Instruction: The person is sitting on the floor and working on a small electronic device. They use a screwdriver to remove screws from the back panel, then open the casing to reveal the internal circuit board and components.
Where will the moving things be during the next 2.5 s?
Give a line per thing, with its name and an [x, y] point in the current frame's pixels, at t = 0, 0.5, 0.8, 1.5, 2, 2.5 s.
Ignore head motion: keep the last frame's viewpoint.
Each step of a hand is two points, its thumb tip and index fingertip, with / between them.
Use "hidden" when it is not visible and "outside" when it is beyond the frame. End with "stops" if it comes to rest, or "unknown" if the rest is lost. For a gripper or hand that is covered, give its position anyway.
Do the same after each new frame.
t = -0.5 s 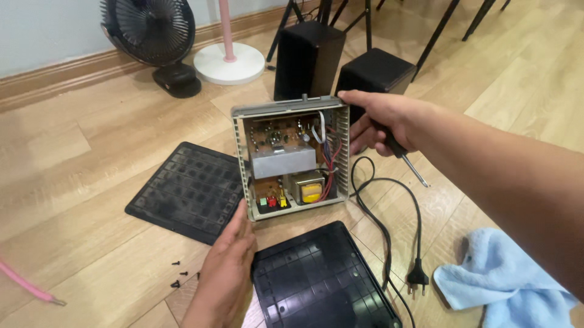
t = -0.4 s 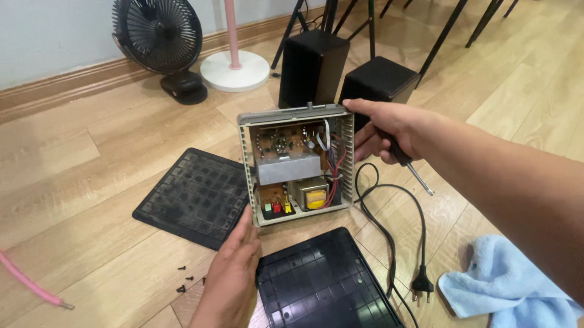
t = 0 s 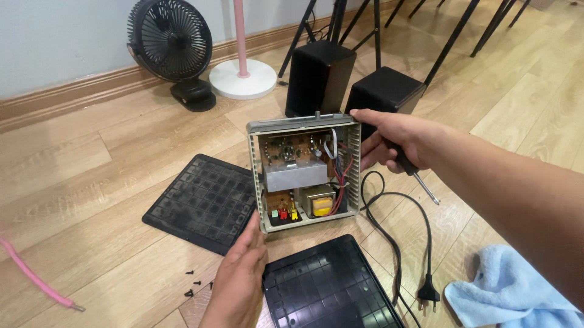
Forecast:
gray open electronic device: [306, 172] [310, 177] [314, 184] [319, 190] [323, 194] [325, 195]
black-handled screwdriver: [411, 169] [426, 193] [433, 219] hidden hidden hidden
glossy black plastic panel: [328, 290] [328, 290] [328, 290] [328, 290] [328, 290] [318, 269]
left hand: [263, 250]/[256, 215] [249, 227]/[252, 214] [244, 210]/[241, 194] [261, 213]/[271, 185] [275, 222]/[276, 198] [272, 219]/[275, 198]
right hand: [350, 111]/[354, 158] [363, 122]/[360, 169] [374, 145]/[372, 183] [376, 263]/[383, 261] [375, 285]/[384, 276] [381, 274]/[375, 269]

